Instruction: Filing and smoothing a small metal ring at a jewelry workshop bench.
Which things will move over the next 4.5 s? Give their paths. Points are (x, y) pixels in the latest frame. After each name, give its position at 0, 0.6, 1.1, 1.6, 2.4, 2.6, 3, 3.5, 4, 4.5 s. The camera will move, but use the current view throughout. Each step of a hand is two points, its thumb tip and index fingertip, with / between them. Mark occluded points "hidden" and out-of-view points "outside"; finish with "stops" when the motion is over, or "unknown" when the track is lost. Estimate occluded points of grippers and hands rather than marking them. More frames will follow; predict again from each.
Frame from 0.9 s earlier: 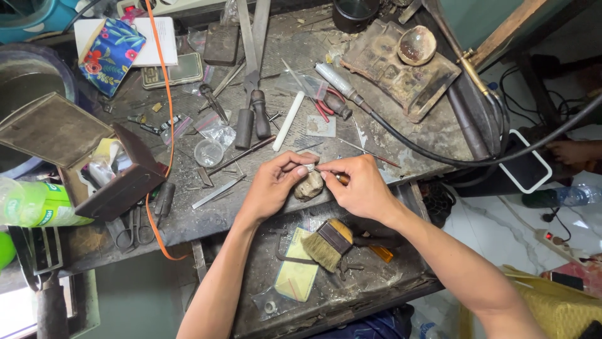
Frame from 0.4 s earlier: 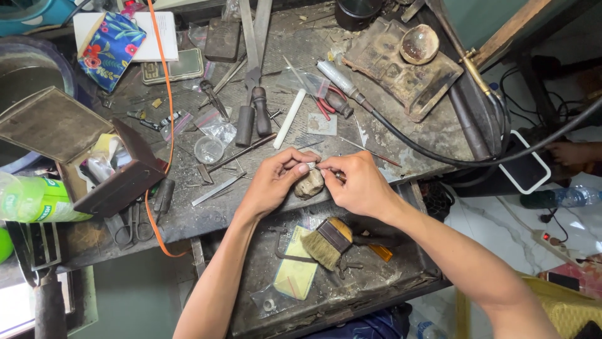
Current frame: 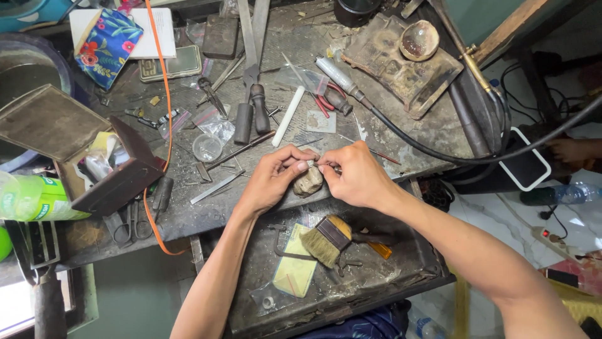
right hand: (324, 165)/(325, 173) (324, 167)/(327, 176) (324, 172)/(332, 183) (322, 166)/(332, 177) stops

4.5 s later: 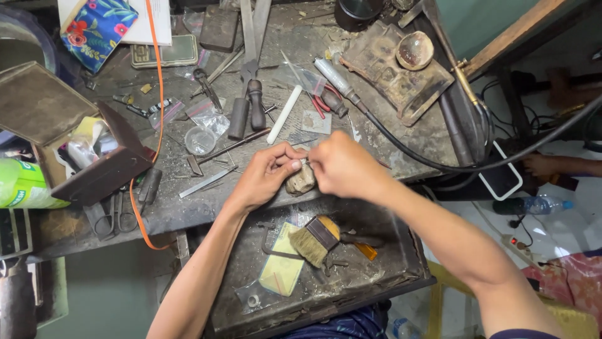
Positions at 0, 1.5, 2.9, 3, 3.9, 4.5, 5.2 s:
right hand: (319, 168)/(323, 175) (330, 170)/(315, 162) (324, 167)/(316, 164) (324, 167)/(315, 165) (322, 166)/(318, 172) (318, 170)/(315, 174) (320, 167)/(323, 181)

